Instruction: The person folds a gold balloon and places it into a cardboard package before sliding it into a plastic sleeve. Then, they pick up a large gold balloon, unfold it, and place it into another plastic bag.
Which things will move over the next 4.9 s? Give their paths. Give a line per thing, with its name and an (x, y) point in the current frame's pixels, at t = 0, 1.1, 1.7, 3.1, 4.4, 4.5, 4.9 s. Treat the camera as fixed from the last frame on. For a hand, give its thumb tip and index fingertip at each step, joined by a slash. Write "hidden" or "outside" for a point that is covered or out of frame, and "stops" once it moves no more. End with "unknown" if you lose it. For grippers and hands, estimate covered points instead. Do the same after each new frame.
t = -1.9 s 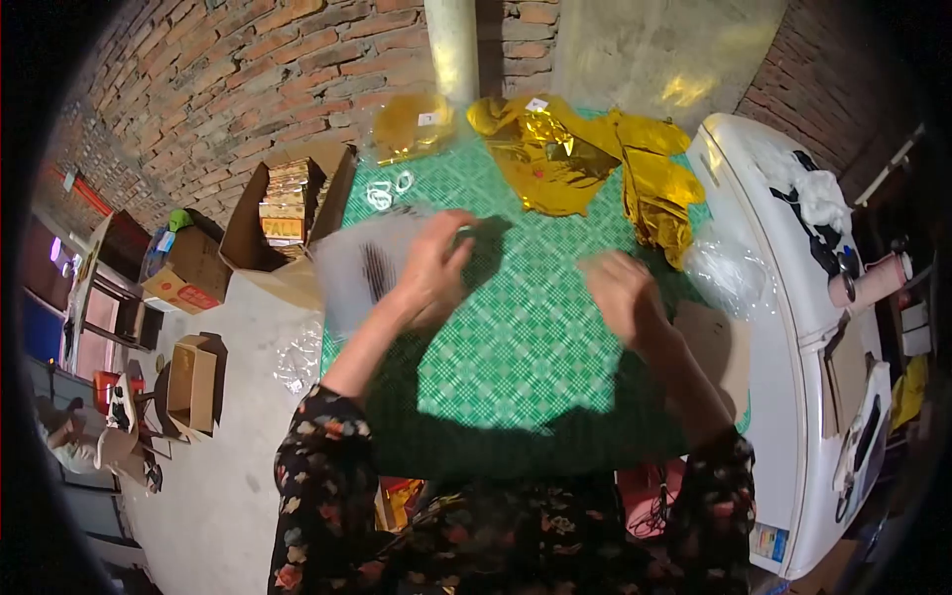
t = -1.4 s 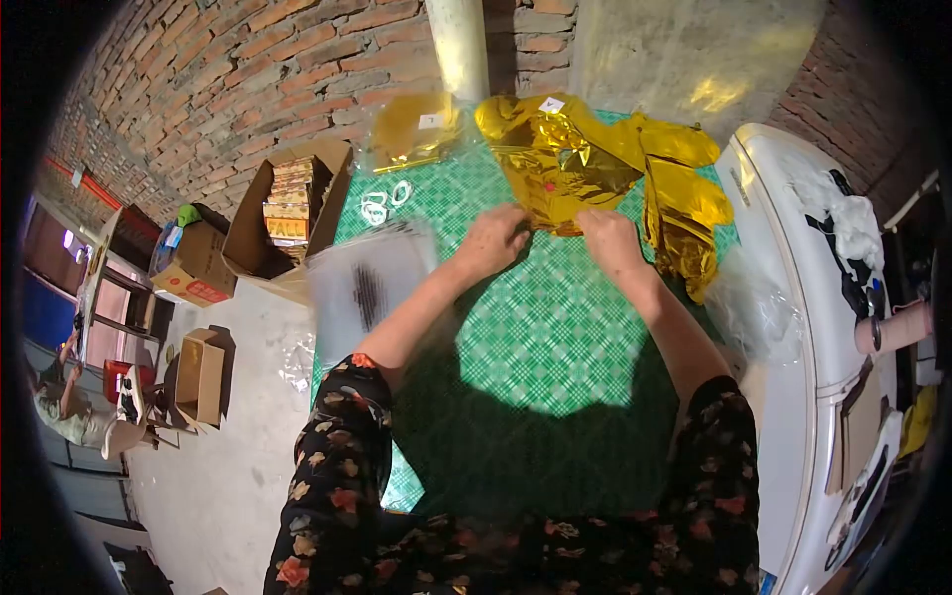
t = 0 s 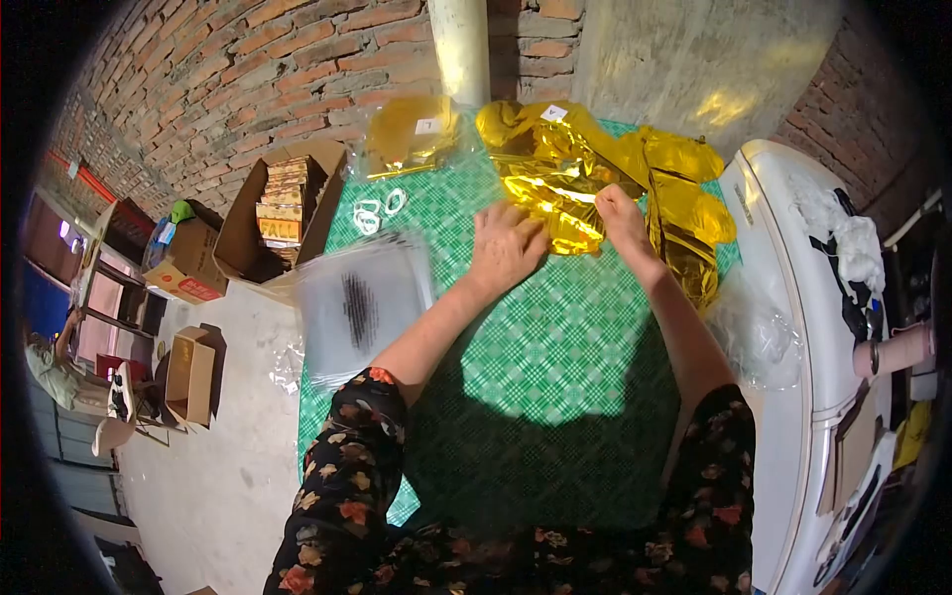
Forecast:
gold foil letter A balloon: (562, 186) (594, 286) (522, 427) (506, 426) (504, 405) stops
left hand: (544, 236)/(541, 218) (584, 230)/(605, 234) (474, 336)/(513, 325) (521, 434)/(520, 384) (522, 433)/(519, 375) (520, 433)/(513, 375) (508, 419)/(498, 380)
right hand: (595, 196)/(602, 203) (560, 386)/(570, 377) (507, 520)/(519, 518) (596, 233)/(591, 219) (442, 172)/(438, 152) (435, 164)/(436, 143) (442, 159)/(446, 155)

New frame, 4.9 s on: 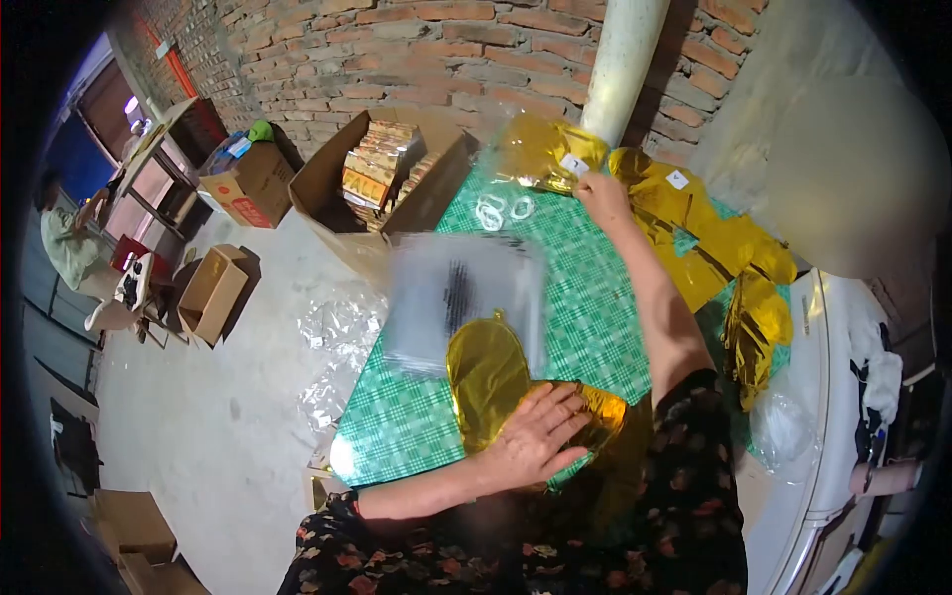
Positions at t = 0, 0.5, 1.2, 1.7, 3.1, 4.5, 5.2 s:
folded gold foil balloon bundle: (550, 155) (637, 245) (419, 469) (418, 439) (402, 443) (392, 435) (396, 433)
clear plastic bag with L label: (544, 152) (631, 232) (416, 457) (419, 427) (398, 427) stops
left hand: (585, 449)/(586, 412) (537, 381)/(474, 286) (349, 424)/(352, 419) (344, 397)/(350, 371) (323, 374)/(330, 374) (295, 338)/(316, 352) (324, 382)/(327, 356)
right hand: (577, 185)/(581, 183) (738, 180)/(722, 185) (481, 499)/(470, 473) (495, 424)/(483, 405) (468, 421)/(461, 410) (465, 409)/(439, 397) (436, 402)/(441, 407)

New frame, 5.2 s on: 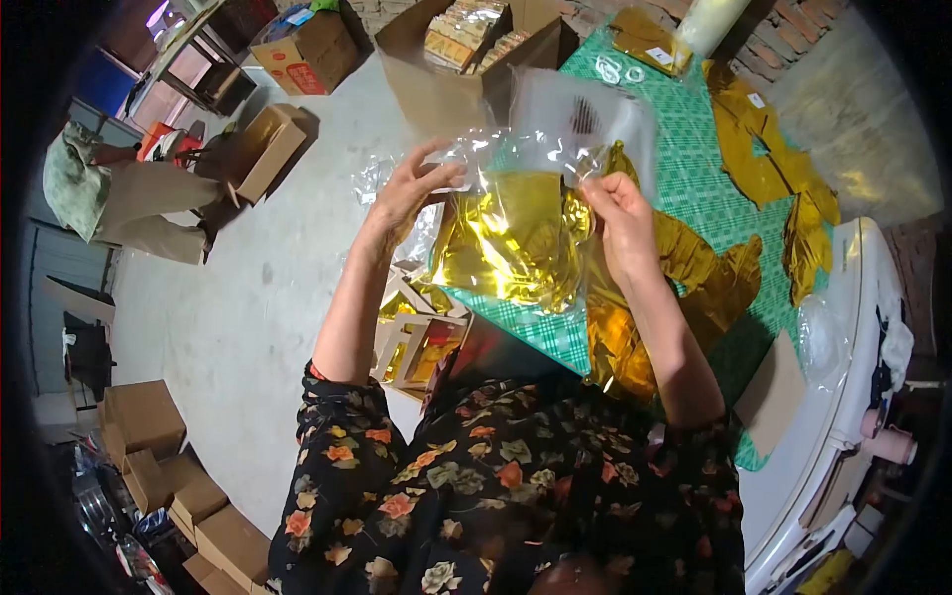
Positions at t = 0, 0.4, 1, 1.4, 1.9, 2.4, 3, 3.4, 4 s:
folded gold foil balloon bundle: (509, 238) (491, 221) (491, 231) (489, 228) (487, 228) (501, 227) (490, 170) (466, 263) (486, 272)
clear plastic bag with L label: (512, 223) (491, 206) (487, 224) (485, 229) (483, 229) (498, 227) (497, 164) (469, 258) (486, 254)
left hand: (456, 163)/(449, 149) (426, 158)/(427, 162) (426, 187)/(419, 173) (434, 226)/(434, 227) (432, 225)/(428, 226) (448, 243)/(399, 192) (466, 191)/(465, 181) (507, 195)/(497, 192) (520, 175)/(517, 193)
right hand: (589, 182)/(590, 191) (561, 208)/(568, 185) (558, 255)/(556, 235) (562, 229)/(562, 239) (573, 218)/(567, 214) (582, 205)/(577, 209) (557, 183)/(580, 138) (521, 211)/(540, 161) (535, 182)/(538, 154)

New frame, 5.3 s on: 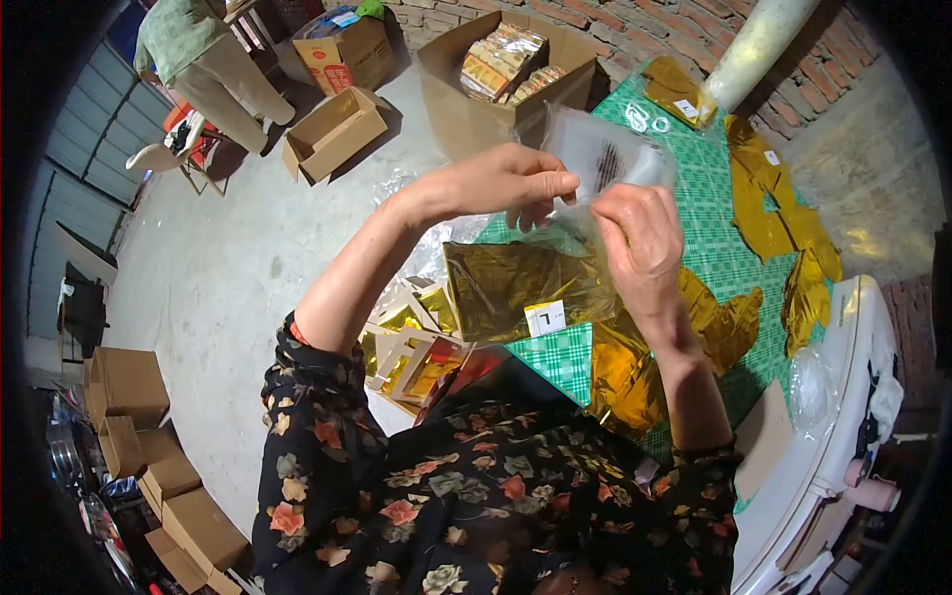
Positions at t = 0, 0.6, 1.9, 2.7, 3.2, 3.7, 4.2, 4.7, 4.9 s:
folded gold foil balloon bundle: (528, 289) (530, 280) (517, 265) (484, 266) (440, 256) (443, 265) (442, 264) (449, 248) (454, 243)
clear plastic bag with L label: (531, 271) (530, 265) (520, 253) (489, 258) (447, 242) (447, 252) (445, 250) (450, 239) (456, 234)
left hand: (578, 189)/(558, 207) (565, 178)/(559, 176) (485, 205)/(484, 193) (450, 225)/(451, 231) (395, 215)/(408, 224) (401, 227)/(413, 230) (391, 216)/(406, 220) (394, 196)/(409, 209) (398, 189)/(418, 201)
right hand: (600, 215)/(600, 207) (582, 227)/(587, 212) (589, 263)/(588, 257) (582, 290)/(577, 294) (593, 255)/(569, 243) (523, 245)/(511, 231) (483, 236)/(489, 216) (474, 271)/(469, 252) (464, 240)/(462, 224)

